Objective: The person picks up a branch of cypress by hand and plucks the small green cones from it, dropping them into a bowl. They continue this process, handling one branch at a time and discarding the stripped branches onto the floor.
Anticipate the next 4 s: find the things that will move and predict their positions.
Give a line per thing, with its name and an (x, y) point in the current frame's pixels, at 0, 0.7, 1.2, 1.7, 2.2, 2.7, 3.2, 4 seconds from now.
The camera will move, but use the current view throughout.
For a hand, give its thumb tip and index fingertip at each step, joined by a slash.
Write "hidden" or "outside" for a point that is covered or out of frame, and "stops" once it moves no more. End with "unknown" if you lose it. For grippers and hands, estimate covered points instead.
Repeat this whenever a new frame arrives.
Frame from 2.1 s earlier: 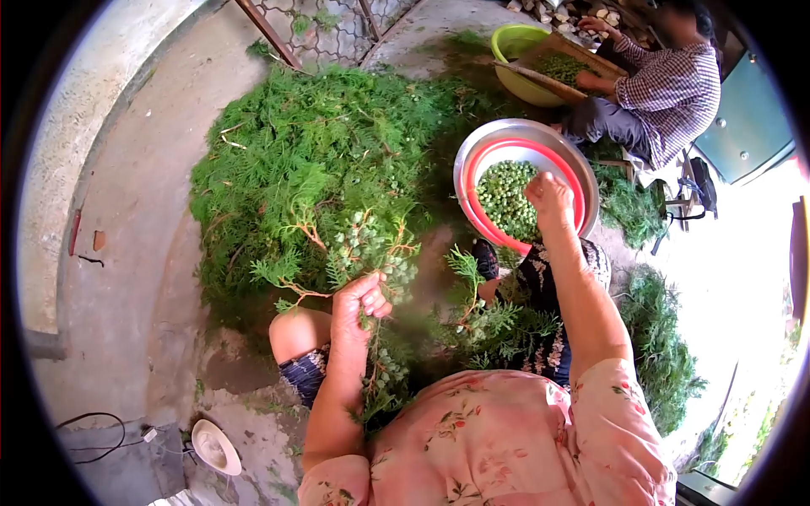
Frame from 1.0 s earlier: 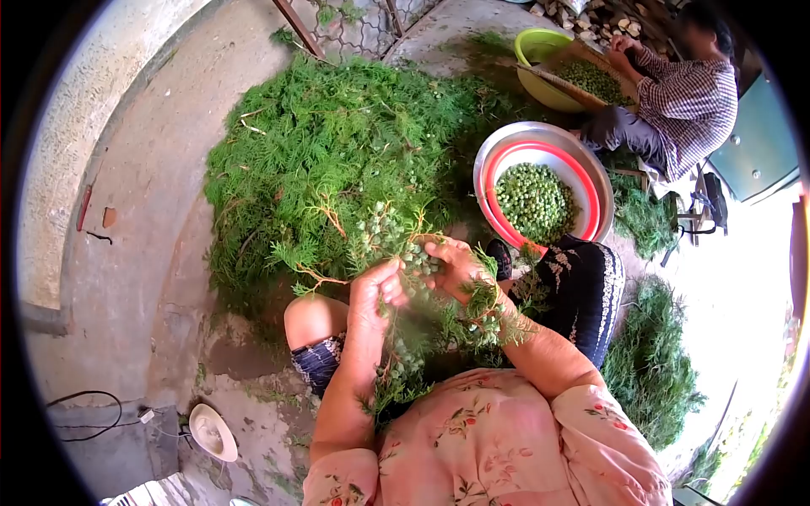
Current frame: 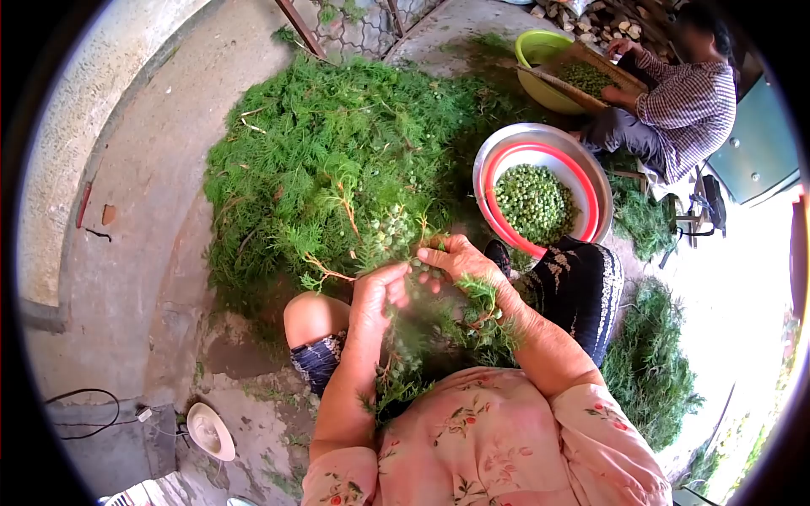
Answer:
cypress branch with green cones: (383, 250) (426, 253) (456, 256) (369, 174) (370, 144) (382, 140) (401, 138) (369, 141)
left hand: (402, 263)/(407, 268) (428, 298)/(429, 302) (446, 308)/(438, 312) (377, 184)/(386, 192) (384, 148)/(392, 153) (401, 148)/(408, 155) (419, 141)/(425, 157) (386, 136)/(392, 148)
right hand: (418, 251)/(417, 261) (442, 311)/(453, 311) (466, 320)/(479, 328) (561, 160)/(553, 161) (577, 152)/(576, 151) (404, 179)/(410, 172) (431, 168)/(434, 168) (397, 179)/(407, 178)

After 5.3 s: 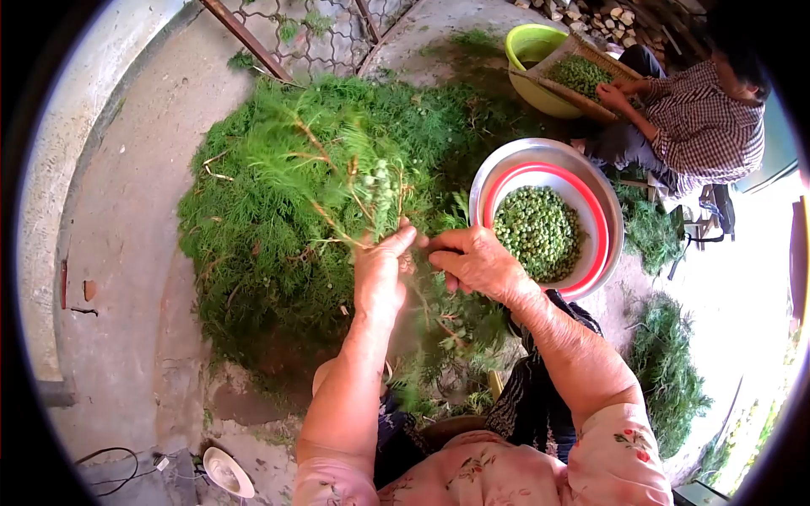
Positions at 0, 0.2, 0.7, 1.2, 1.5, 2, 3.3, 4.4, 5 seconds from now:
cypress branch with green cones: (377, 213) (384, 217) (380, 218) (401, 215) (386, 208) (388, 210) (411, 209) (403, 216) (383, 217)
left hand: (412, 227)/(407, 222) (422, 236)/(422, 230) (412, 239)/(419, 237) (417, 237)/(412, 230) (396, 233)/(391, 220) (396, 232)/(396, 224) (415, 246)/(415, 226) (419, 248)/(414, 235) (400, 238)/(403, 233)
right hand: (436, 260)/(434, 261) (447, 249)/(442, 245) (552, 189)/(555, 172) (460, 201)/(464, 197) (459, 205)/(463, 201) (459, 192)/(474, 172) (422, 238)/(432, 224) (424, 237)/(420, 237) (454, 202)/(443, 204)

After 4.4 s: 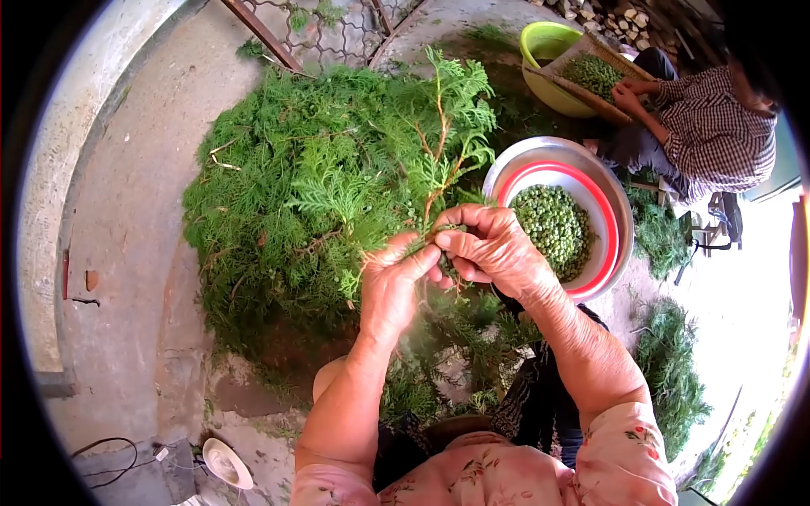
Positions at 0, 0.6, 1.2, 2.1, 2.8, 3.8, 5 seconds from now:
cypress branch with green cones: (420, 213) (399, 213) (393, 215) (373, 211) (383, 210) (409, 211) (485, 209)
left hand: (435, 247)/(429, 232) (416, 235)/(419, 230) (408, 229)/(407, 218) (372, 219)/(386, 218) (389, 221)/(407, 227) (419, 227)/(417, 234) (487, 227)/(486, 234)
right hand: (443, 236)/(437, 235) (475, 201)/(464, 203) (457, 215)/(453, 212) (522, 191)/(516, 176) (462, 216)/(452, 213) (501, 207)/(505, 199) (523, 241)/(521, 217)

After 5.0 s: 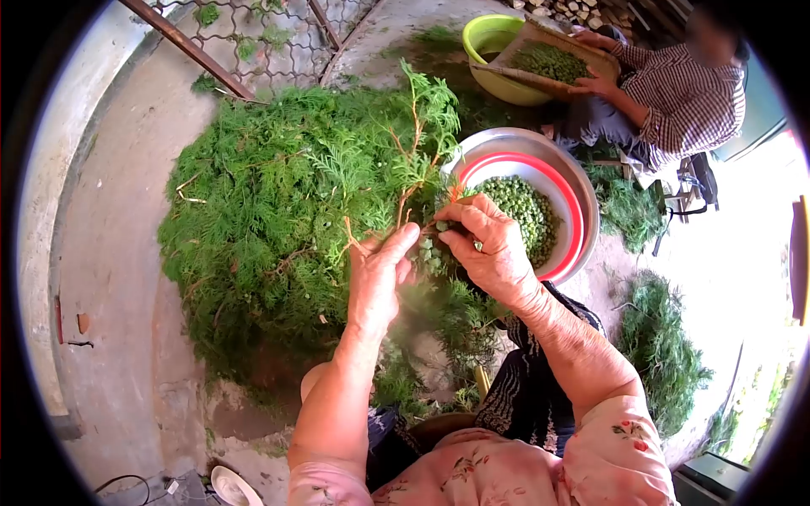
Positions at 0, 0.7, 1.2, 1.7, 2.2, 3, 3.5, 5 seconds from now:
cypress branch with green cones: (408, 213) (418, 217) (425, 215) (431, 209) (437, 218) (441, 216) (433, 213) (436, 209)
left hand: (412, 229)/(414, 236) (422, 229)/(426, 236) (423, 224)/(431, 236) (428, 219)/(442, 229) (433, 223)/(444, 225) (439, 226)/(445, 234) (436, 228)/(438, 238) (432, 222)/(440, 239)
right hand: (450, 237)/(443, 214) (507, 179)/(509, 166) (513, 214)/(506, 204) (511, 222)/(462, 190) (481, 218)/(452, 206) (472, 226)/(459, 203) (486, 228)/(472, 208) (487, 212)/(475, 197)

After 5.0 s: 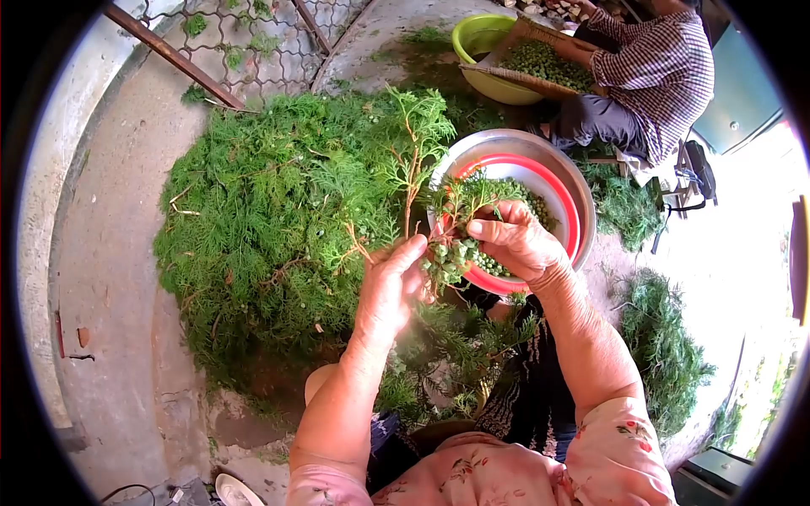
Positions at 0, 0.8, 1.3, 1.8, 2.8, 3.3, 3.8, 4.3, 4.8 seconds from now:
cypress branch with green cones: (420, 221) (426, 227) (429, 224) (427, 214) (430, 217) (430, 221) (460, 239) (368, 220) (386, 219)
left hand: (417, 235)/(426, 252) (435, 242)/(438, 256) (435, 237)/(441, 254) (426, 235)/(435, 247) (434, 241)/(441, 251) (429, 244)/(430, 257) (456, 272)/(450, 284) (369, 235)/(380, 249) (382, 234)/(396, 246)
right hand: (472, 224)/(460, 207) (473, 226)/(473, 217) (504, 201)/(500, 196) (495, 209)/(491, 201) (446, 249)/(446, 242) (461, 266)/(455, 272) (486, 285)/(477, 284) (539, 214)/(535, 190) (437, 269)/(436, 234)

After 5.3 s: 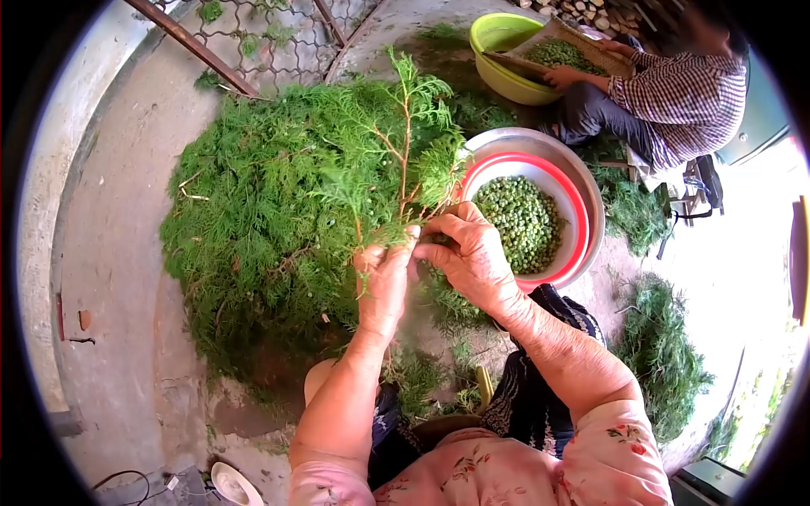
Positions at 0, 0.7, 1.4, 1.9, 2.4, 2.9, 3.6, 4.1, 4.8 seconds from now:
cypress branch with green cones: (402, 209) (412, 213) (396, 213) (337, 219) (340, 224) (374, 212) (378, 202) (424, 229) (428, 219)
left hand: (410, 227)/(417, 235) (418, 240)/(414, 240) (399, 227)/(405, 231) (327, 213)/(349, 224) (336, 209)/(358, 219) (357, 225)/(352, 204) (374, 241)/(357, 206) (393, 260)/(405, 234) (398, 250)/(400, 240)
right hand: (427, 251)/(429, 227) (431, 257)/(426, 256) (442, 252)/(430, 261) (535, 205)/(537, 184) (426, 283)/(423, 265) (422, 259)/(418, 252) (392, 276)/(404, 259) (408, 255)/(412, 269) (423, 226)/(413, 212)

